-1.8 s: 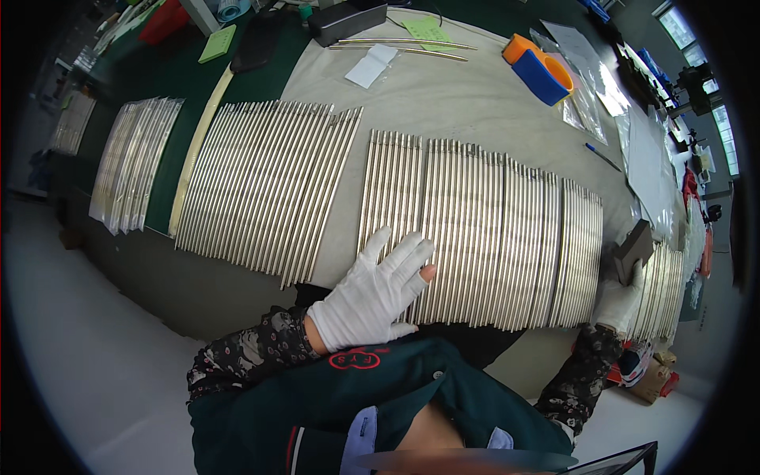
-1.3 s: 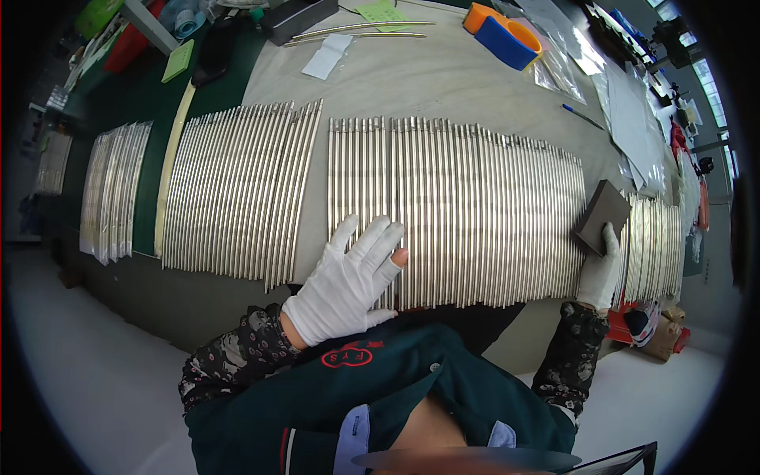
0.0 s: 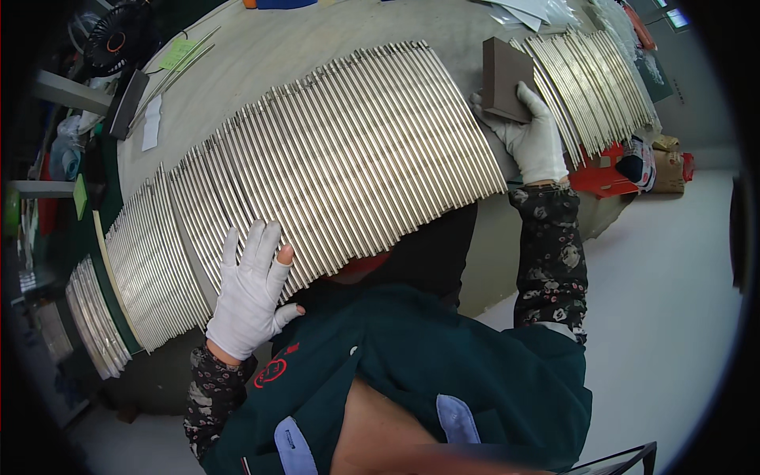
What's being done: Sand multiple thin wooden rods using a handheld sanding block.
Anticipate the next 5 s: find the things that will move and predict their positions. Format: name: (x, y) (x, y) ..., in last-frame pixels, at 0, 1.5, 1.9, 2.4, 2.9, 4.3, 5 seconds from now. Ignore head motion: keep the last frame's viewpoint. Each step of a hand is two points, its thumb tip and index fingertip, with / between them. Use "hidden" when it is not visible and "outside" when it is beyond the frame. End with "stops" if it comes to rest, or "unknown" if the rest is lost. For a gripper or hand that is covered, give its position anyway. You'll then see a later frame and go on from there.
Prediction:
dark brown sanding block: (507, 80) (523, 76) (534, 77) (529, 73) (528, 77) (517, 77) (517, 77)
large batch of thin shiny rods: (338, 166) (331, 169) (318, 171) (329, 161) (326, 172) (308, 180) (313, 165)
left hand: (309, 313)/(293, 240) (386, 177)/(403, 132) (262, 188)/(263, 123) (283, 177)/(283, 121) (320, 333)/(335, 287) (274, 317)/(258, 248) (352, 296)/(391, 227)
right hand: (519, 85)/(495, 82) (537, 92)/(516, 78) (546, 92)/(529, 81) (530, 100)/(526, 87) (532, 99)/(528, 86) (437, 182)/(461, 111) (455, 186)/(467, 129)

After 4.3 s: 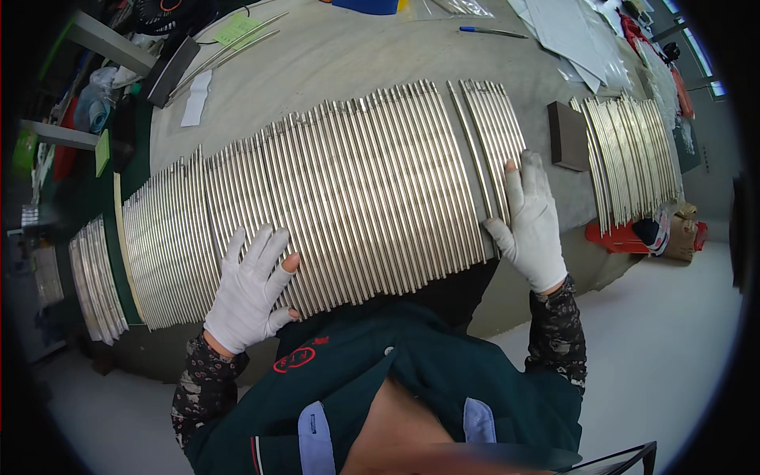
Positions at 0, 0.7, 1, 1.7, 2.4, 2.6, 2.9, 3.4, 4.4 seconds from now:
large batch of thin shiny rods: (362, 196) (371, 185) (390, 178) (390, 183) (375, 178) (375, 179) (373, 175) stops
left hand: (303, 320)/(302, 251) (381, 313)/(434, 254) (406, 296)/(469, 241) (431, 240)/(471, 178) (430, 213)/(455, 162) (426, 209)/(454, 162) (436, 203)/(459, 157) (436, 203)/(460, 157) (302, 311)/(294, 267)
right hand: (479, 220)/(512, 159) (494, 227)/(513, 176) (530, 208)/(525, 182) (530, 199)/(524, 178) (526, 156)/(522, 147) (526, 153)/(522, 144) (527, 151)/(522, 142) (528, 152)/(523, 143) (540, 155)/(536, 146)

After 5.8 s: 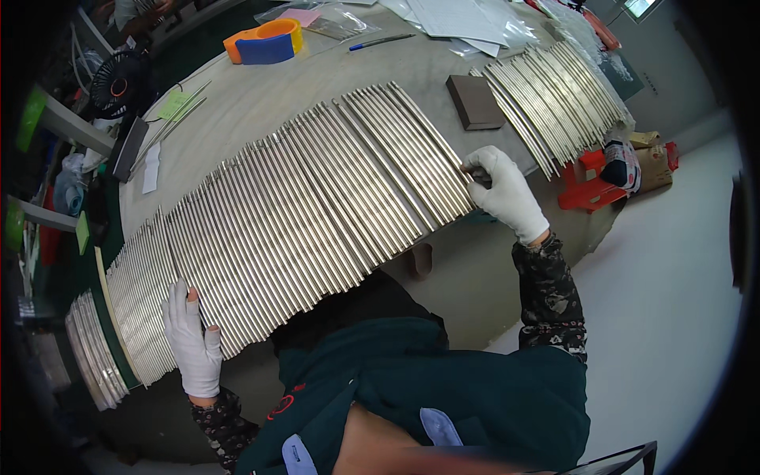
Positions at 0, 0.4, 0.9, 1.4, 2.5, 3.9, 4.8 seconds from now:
dark brown sanding block: (475, 102) (475, 102) (475, 102) (475, 102) (467, 101) (517, 177) (520, 167)
large batch of thin shiny rods: (311, 208) (312, 208) (312, 209) (343, 202) (327, 196) stops
right hand: (474, 184)/(467, 166) (470, 187)/(465, 174) (463, 193)/(460, 180) (489, 194)/(486, 183) (448, 108)/(481, 77) (505, 197)/(526, 158) (504, 198)/(505, 163)

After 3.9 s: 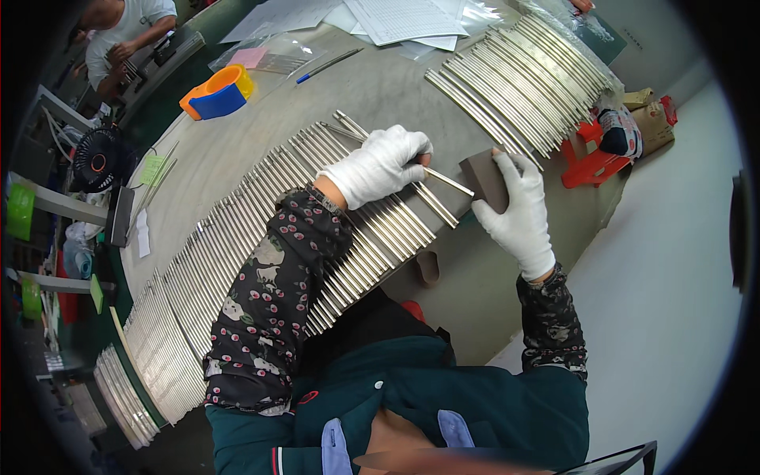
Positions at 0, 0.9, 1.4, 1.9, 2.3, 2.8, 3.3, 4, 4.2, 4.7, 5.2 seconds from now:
dark brown sanding block: (488, 179) (484, 171) (458, 191) (456, 205) (486, 165) (501, 173) (486, 207) (476, 241) (487, 225) (465, 211) (476, 195)
left hand: (422, 178)/(419, 170) (431, 180)/(425, 174) (430, 177)/(427, 171) (428, 179)/(427, 175) (429, 176)/(428, 172) (429, 180)/(427, 176) (384, 176)/(390, 134) (389, 164)/(390, 129) (395, 161)/(393, 127) (393, 164)/(393, 136) (399, 185)/(400, 172)
right hand: (484, 200)/(500, 153) (478, 204)/(471, 167) (469, 213)/(461, 177) (478, 211)/(469, 175) (481, 198)/(476, 163) (500, 199)/(498, 161) (491, 237)/(486, 196) (485, 273)/(474, 232) (486, 256)/(482, 213) (467, 243)/(465, 195) (471, 219)/(475, 180)

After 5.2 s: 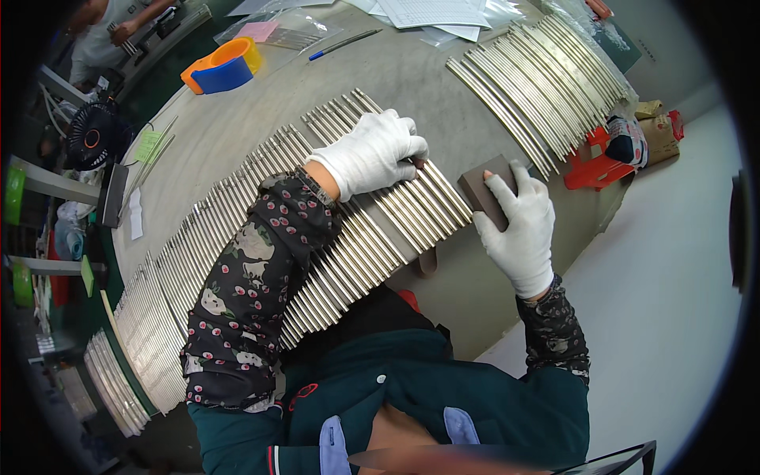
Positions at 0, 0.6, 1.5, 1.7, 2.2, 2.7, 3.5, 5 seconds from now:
dark brown sanding block: (492, 191) (492, 193) (480, 173) (515, 150) (513, 151) (489, 149) (516, 164) (482, 220)
left hand: (414, 174)/(415, 161) (425, 173)/(426, 161) (435, 167)/(435, 158) (437, 165)/(437, 159) (432, 172)/(434, 165) (432, 166)/(430, 154) (418, 169)/(422, 158) (415, 166)/(428, 132)
right hand: (485, 215)/(492, 176) (485, 217)/(494, 176) (489, 197)/(482, 158) (501, 182)/(498, 145) (496, 182)/(494, 148) (482, 177)/(480, 144) (515, 189)/(521, 150) (479, 249)/(483, 207)

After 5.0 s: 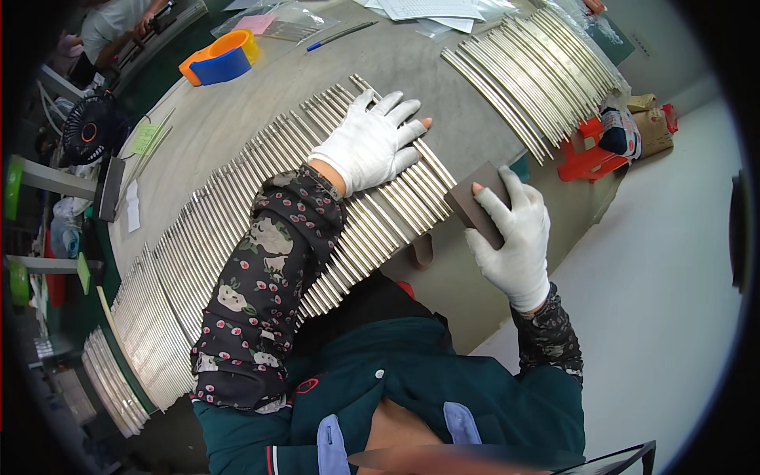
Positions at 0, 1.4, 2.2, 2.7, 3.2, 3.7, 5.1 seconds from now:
dark brown sanding block: (480, 204) (453, 182) (505, 217) (491, 207) (499, 223) (504, 227) (486, 210)
large batch of thin shiny rods: (299, 211) (301, 209) (300, 211) (299, 212) (303, 209) (300, 224) (282, 229)
left hand: (412, 153)/(424, 120) (410, 159)/(422, 122) (398, 164)/(413, 124) (397, 163)/(410, 125) (412, 152)/(423, 118) (328, 187)/(349, 131) (343, 167)/(344, 113)
right hand: (477, 233)/(481, 191) (449, 213)/(447, 170) (502, 241)/(504, 203) (492, 233)/(489, 194) (499, 250)/(500, 212) (500, 252)/(502, 212) (482, 229)/(482, 190)

